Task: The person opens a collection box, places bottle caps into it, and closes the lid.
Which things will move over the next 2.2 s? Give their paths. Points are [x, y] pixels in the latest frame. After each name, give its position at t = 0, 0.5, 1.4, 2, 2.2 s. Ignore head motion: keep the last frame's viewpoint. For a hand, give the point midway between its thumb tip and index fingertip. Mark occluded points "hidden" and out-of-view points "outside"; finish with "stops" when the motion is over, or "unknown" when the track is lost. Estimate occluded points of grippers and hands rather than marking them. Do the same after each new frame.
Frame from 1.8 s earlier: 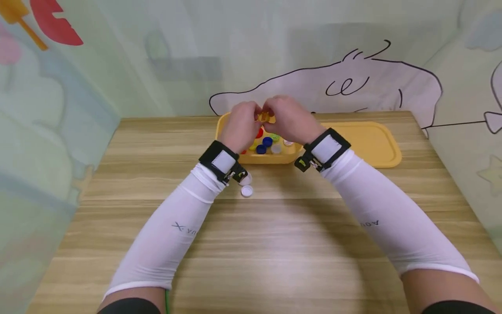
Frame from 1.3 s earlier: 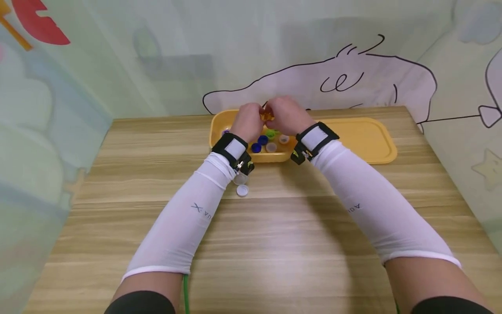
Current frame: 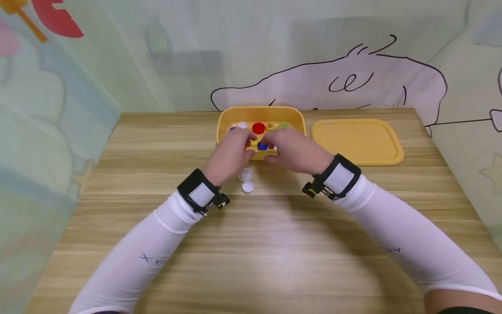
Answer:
small white bottle cap: [248, 187] [248, 187] [249, 188] [250, 167] [251, 150]

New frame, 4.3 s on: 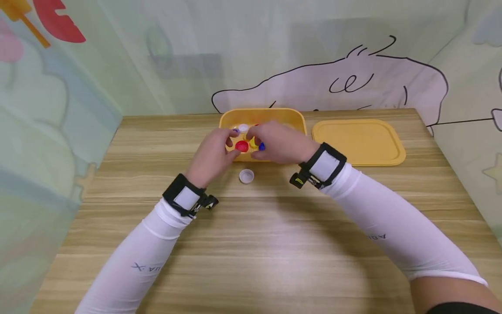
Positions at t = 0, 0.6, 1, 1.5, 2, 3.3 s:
large white bottle cap: [246, 176] [247, 176] [246, 177] [245, 176] [238, 151] [238, 129]

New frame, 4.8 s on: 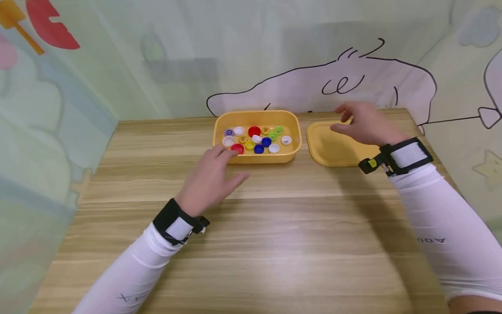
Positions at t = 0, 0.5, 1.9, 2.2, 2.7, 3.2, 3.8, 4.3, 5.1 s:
yellow box lid: [351, 143] [352, 143] [353, 172] [340, 189] [299, 199] [270, 199] [261, 198] [260, 196] [258, 175]

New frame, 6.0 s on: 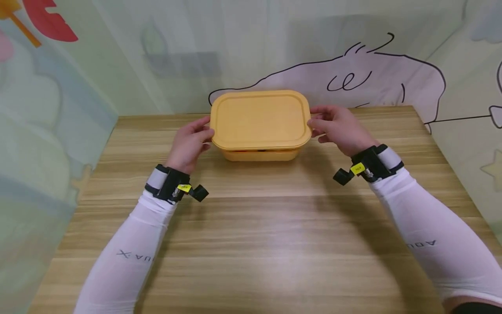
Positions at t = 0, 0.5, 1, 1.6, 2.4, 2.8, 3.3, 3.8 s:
yellow box lid: hidden [261, 122] [261, 126] [262, 131] [264, 140] [266, 149] [267, 151] [267, 153]
yellow plastic box: [260, 136] [260, 136] [260, 136] [262, 139] [264, 148] [266, 156] stops

